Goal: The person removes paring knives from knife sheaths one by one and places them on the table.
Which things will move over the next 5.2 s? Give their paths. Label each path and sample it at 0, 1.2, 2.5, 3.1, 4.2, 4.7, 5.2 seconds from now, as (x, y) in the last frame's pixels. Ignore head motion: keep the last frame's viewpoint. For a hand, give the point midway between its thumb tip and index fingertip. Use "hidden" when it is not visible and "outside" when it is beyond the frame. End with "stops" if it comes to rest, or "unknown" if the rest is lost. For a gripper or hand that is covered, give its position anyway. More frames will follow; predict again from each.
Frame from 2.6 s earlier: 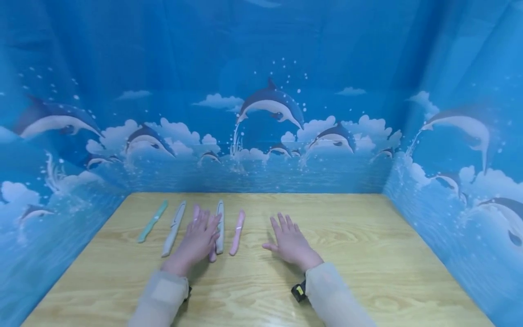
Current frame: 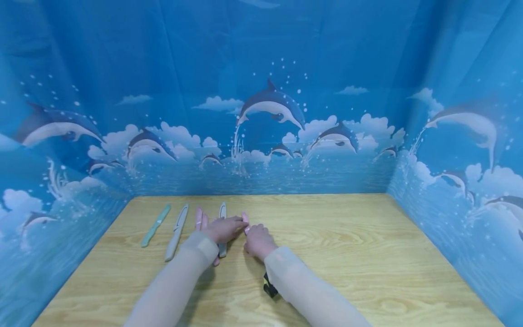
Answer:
pink-handled paring knife: (248, 233) (252, 233) (274, 231) (287, 241) (290, 245) stops
pink knife sheath: (245, 220) (244, 229) (261, 231) (272, 241) (275, 245) stops
left hand: (244, 229) (244, 232) (264, 236) (277, 243) (278, 246) stops
right hand: (250, 241) (256, 234) (271, 235) (284, 245) (287, 248) stops

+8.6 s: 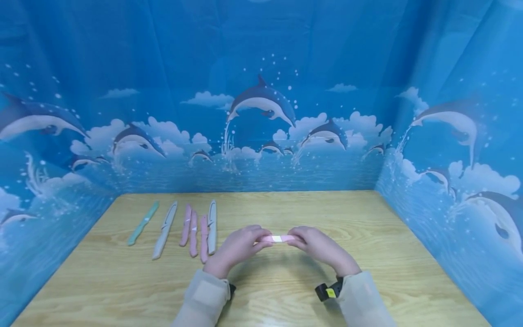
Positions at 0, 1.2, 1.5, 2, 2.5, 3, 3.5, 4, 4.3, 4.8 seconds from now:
pink-handled paring knife: (286, 238) (288, 237) (288, 238) (290, 237) (290, 237) (292, 237) (293, 236) (299, 232) (306, 227) (312, 222)
pink knife sheath: (267, 239) (266, 238) (265, 238) (265, 237) (263, 237) (263, 237) (261, 236) (254, 231) stops
left hand: (271, 242) (270, 242) (268, 240) (268, 241) (267, 240) (266, 240) (265, 239) (257, 232) stops
right hand: (286, 242) (289, 242) (289, 241) (290, 240) (291, 241) (292, 241) (293, 241) (300, 236) (305, 232) (314, 225)

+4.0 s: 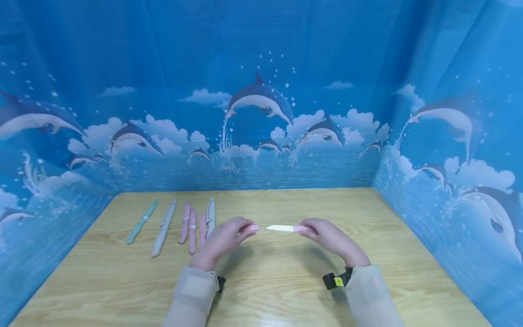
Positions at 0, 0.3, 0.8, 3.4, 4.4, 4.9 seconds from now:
pink-handled paring knife: (297, 229) (304, 224) (310, 219) (351, 231) stops
pink knife sheath: (253, 228) (249, 227) (251, 227) (333, 250) (332, 245) (331, 242)
left hand: (255, 230) (252, 228) (255, 227) (331, 242) unknown
right hand: (298, 233) (303, 228) (312, 222) (351, 237) stops

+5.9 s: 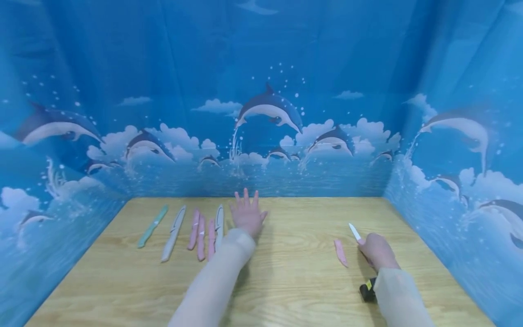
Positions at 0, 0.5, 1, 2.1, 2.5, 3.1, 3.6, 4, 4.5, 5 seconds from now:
pale gray sheathed knife: (220, 230) (220, 230) (220, 230) (220, 230) (221, 222) (223, 223) (224, 223) stops
left hand: (259, 202) (236, 210) (224, 218) (220, 231) (219, 237) (220, 236) (222, 237) (224, 237) (223, 236) (221, 229)

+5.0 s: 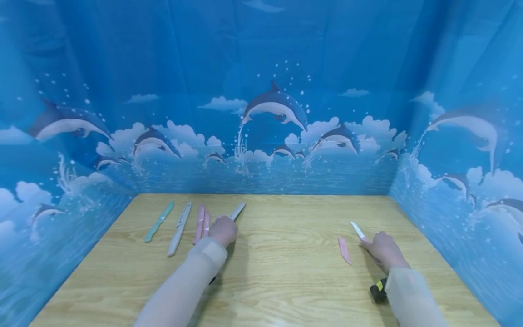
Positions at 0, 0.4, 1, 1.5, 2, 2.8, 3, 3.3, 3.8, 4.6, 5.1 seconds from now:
pale gray sheathed knife: (233, 217) (235, 219) (244, 221) (254, 228) (260, 227) (268, 237) (268, 238) (269, 238) (269, 238) (271, 240) (272, 241)
left hand: (226, 225) (232, 226) (241, 225) (251, 230) (258, 231) (264, 240) (265, 241) stops
right hand: (368, 246) (372, 233) (357, 225) (318, 219) (290, 221) (281, 232) (279, 235) (277, 239) (276, 242) (280, 244) (281, 245)

